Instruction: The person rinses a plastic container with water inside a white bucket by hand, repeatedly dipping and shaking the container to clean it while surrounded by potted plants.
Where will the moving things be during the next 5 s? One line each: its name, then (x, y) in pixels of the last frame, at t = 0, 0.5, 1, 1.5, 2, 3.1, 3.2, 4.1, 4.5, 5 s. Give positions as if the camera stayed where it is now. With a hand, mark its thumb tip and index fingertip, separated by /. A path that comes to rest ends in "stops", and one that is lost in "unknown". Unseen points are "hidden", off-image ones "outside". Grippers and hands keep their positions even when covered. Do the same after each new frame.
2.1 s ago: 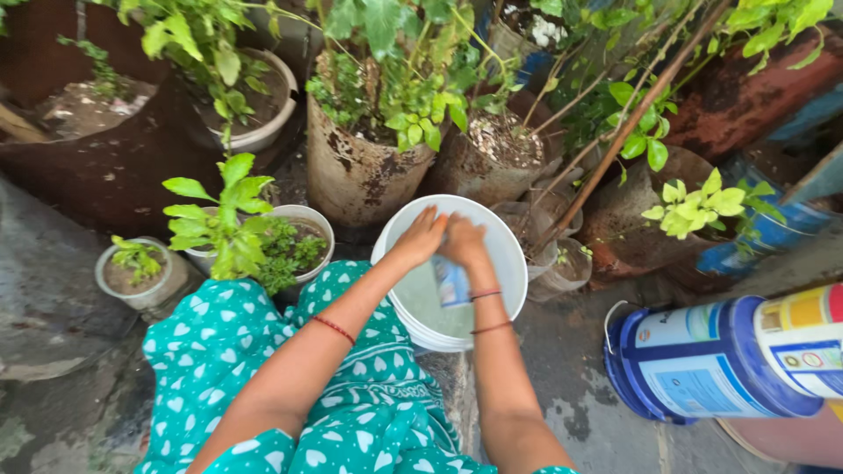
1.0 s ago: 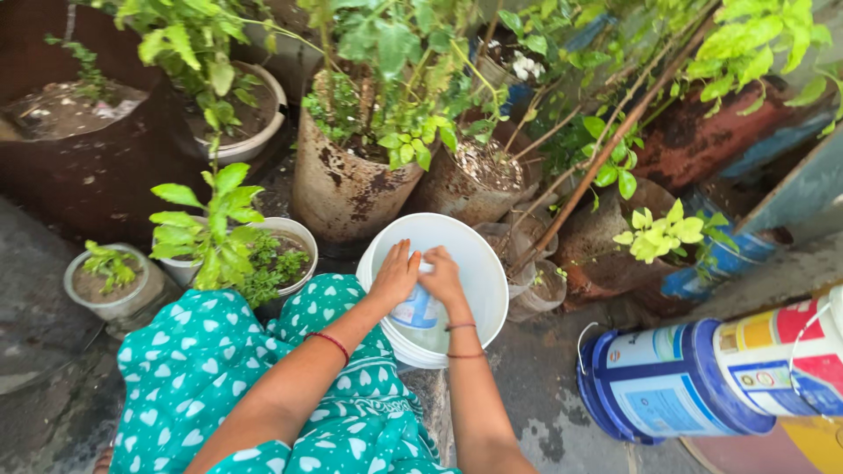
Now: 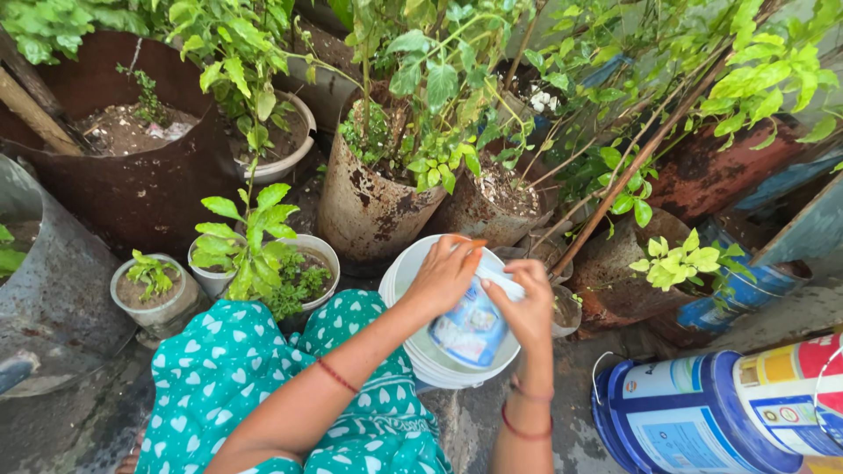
small white plastic container with blue label: (476, 316) (472, 208) (454, 274) (337, 174) (450, 309) (442, 257) (421, 253) (231, 142) (259, 277) (251, 82)
left hand: (476, 254)/(479, 242) (468, 125)/(465, 100) (434, 215)/(429, 198) (287, 69)/(298, 82) (427, 256)/(430, 255) (410, 266)/(404, 250) (395, 249)/(384, 221) (192, 66)/(188, 40) (224, 236)/(218, 203) outside
right hand: (486, 284)/(502, 284) (465, 181)/(489, 155) (456, 258)/(484, 265) (299, 144)/(308, 109) (431, 280)/(442, 263) (433, 257)/(447, 257) (417, 249)/(435, 251) (205, 112)/(205, 75) (245, 259)/(270, 255) (229, 12)/outside

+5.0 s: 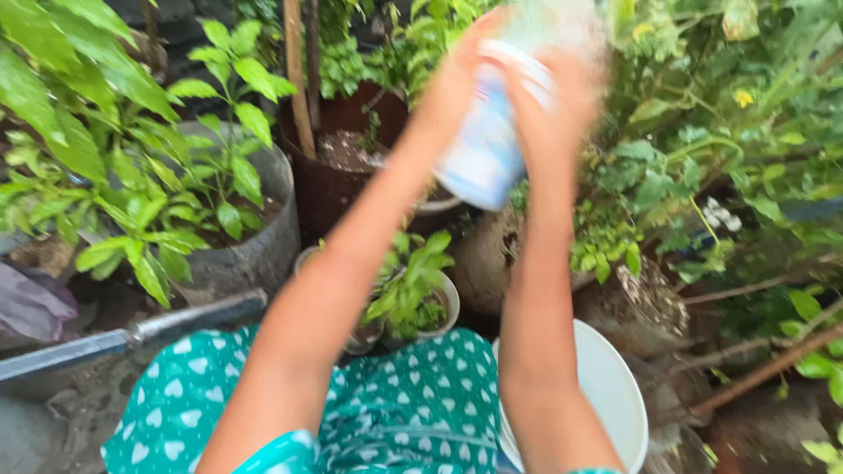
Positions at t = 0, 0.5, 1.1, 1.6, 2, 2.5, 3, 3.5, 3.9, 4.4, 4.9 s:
small white plastic container with blue label: (493, 129) (538, 300) (533, 388) (536, 392) (582, 330) (619, 336) (384, 172) (440, 267) (370, 105) (450, 232) (551, 370)
left hand: (476, 42)/(495, 19) (522, 269)/(520, 253) (553, 344)/(536, 351) (554, 355)/(540, 344) (552, 321)/(543, 292) (587, 375)/(582, 271) (359, 113)/(365, 84) (425, 250)/(433, 202) outside (430, 197)/(428, 174) (547, 319)/(555, 319)
right hand: (504, 76)/(524, 62) (552, 289)/(572, 281) (527, 350)/(528, 345) (529, 349)/(536, 340) (568, 333)/(591, 330) (553, 318)/(607, 326) (373, 151)/(386, 114) (429, 267)/(450, 253) (335, 55)/(335, 10) (446, 219)/(460, 208) (548, 336)/(564, 329)

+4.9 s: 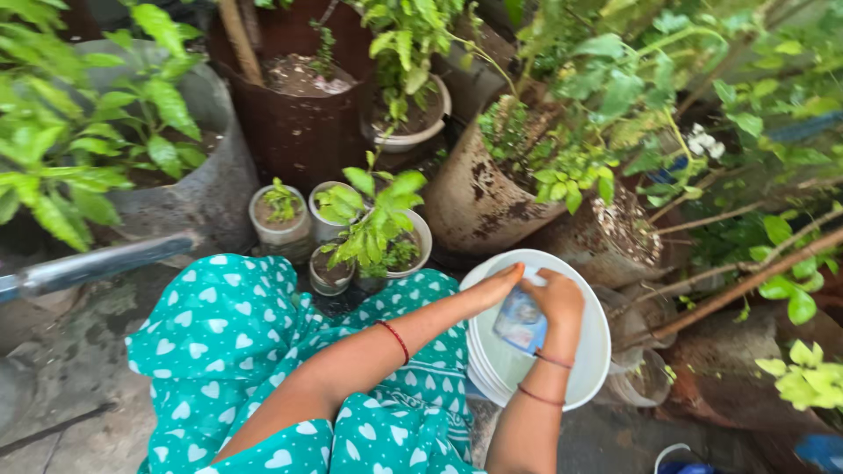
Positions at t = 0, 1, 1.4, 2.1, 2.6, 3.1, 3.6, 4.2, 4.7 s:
small white plastic container with blue label: (524, 316) (522, 313) (557, 275) (452, 125) (492, 242) (511, 349) (501, 347) (527, 305) (548, 282)
left hand: (521, 266)/(530, 266) (526, 318)/(528, 293) (523, 282)/(521, 248) (442, 65)/(456, 34) (485, 216)/(481, 182) (530, 314)/(526, 309) (534, 308)/(527, 311) (525, 289)/(516, 264) (503, 293)/(502, 203)
right hand: (522, 283)/(539, 276) (521, 294)/(526, 286) (543, 277)/(564, 282) (451, 82)/(474, 57) (491, 231)/(505, 223) (505, 315)/(503, 304) (499, 317)/(497, 307) (531, 299)/(546, 289) (509, 298)/(543, 304)

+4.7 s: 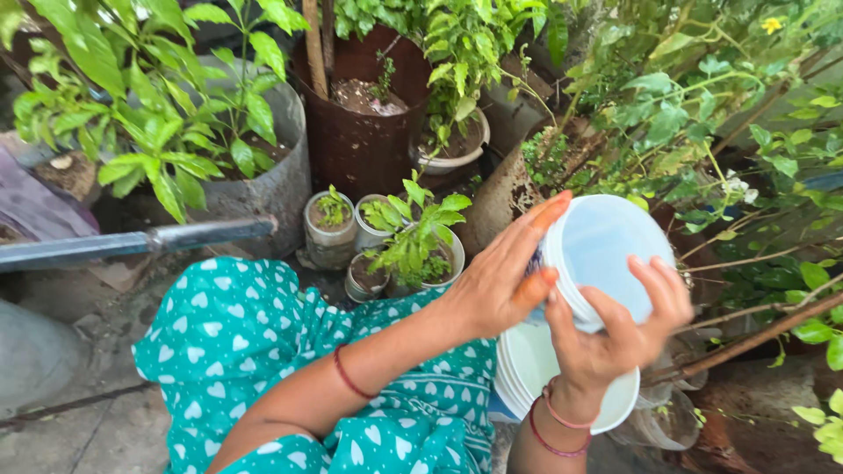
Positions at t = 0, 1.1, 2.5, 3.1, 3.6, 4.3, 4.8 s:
small white plastic container with blue label: (593, 267) (479, 204) (546, 356) (524, 369) (550, 350) (535, 238) (488, 142)
left hand: (557, 269)/(561, 198) (466, 177)/(488, 145) (544, 330)/(540, 312) (510, 351)/(508, 346) (553, 324)/(553, 297) (491, 266)/(527, 220) (500, 73)/(511, 70)
right hand: (554, 284)/(585, 290) (466, 199)/(484, 181) (537, 327)/(541, 316) (512, 341)/(512, 338) (553, 327)/(564, 321) (496, 261)/(526, 271) (496, 99)/(517, 80)

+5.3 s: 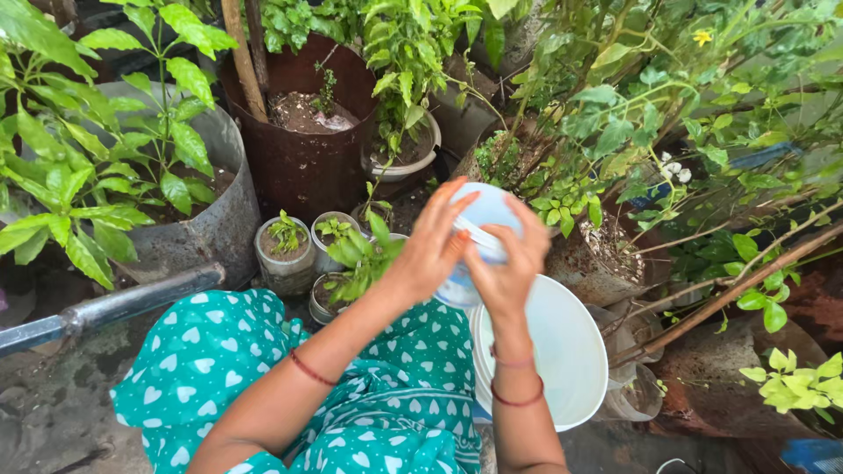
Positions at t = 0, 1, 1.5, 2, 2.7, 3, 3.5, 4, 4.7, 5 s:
small white plastic container with blue label: (476, 245) (530, 348) (503, 381) (533, 329) (521, 264) (558, 302) (328, 187) (454, 212) (400, 225) (419, 215)
left hand: (472, 229)/(476, 189) (519, 341)/(514, 317) (495, 363)/(490, 346) (523, 324)/(519, 295) (513, 289)/(516, 221) (548, 413)/(567, 289) (305, 156)/(302, 132) (435, 243)/(433, 171) (388, 203)/(382, 172) (414, 235)/(409, 175)
right hand: (466, 238)/(483, 227) (522, 334)/(533, 317) (489, 339)/(490, 337) (528, 318)/(545, 313) (506, 289)/(539, 286) (551, 368)/(607, 331) (323, 180)/(340, 168) (439, 228)/(480, 214) (399, 211)/(409, 202) (412, 228)/(436, 215)

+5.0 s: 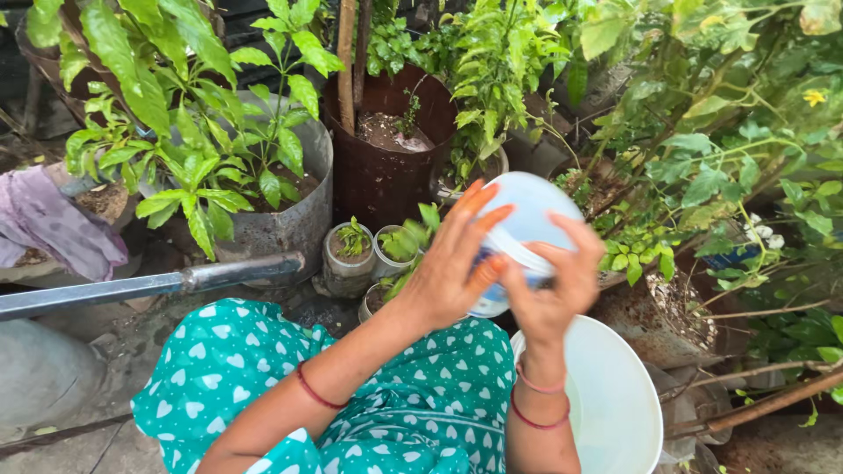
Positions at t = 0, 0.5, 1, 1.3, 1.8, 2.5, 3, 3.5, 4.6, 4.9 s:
small white plastic container with blue label: (512, 242) (396, 128) (566, 320) (577, 390) (541, 411) (579, 385) (719, 421) (672, 294) (642, 349) (684, 401)
left hand: (507, 260)/(509, 204) (372, 59)/(365, 52) (563, 293)/(563, 267) (574, 378)/(565, 356) (528, 397)/(526, 393) (580, 384)/(591, 355) (702, 444)/(732, 392) (698, 240)/(708, 219) (650, 302)/(658, 283) (687, 379)/(705, 343)
right hand: (502, 253)/(527, 244) (387, 80)/(396, 51) (583, 305)/(597, 299) (571, 361)/(581, 352) (532, 384)/(531, 379) (584, 367)/(593, 360) (679, 431)/(710, 448) (698, 261)/(726, 245) (660, 315)/(677, 308) (681, 387)/(708, 388)

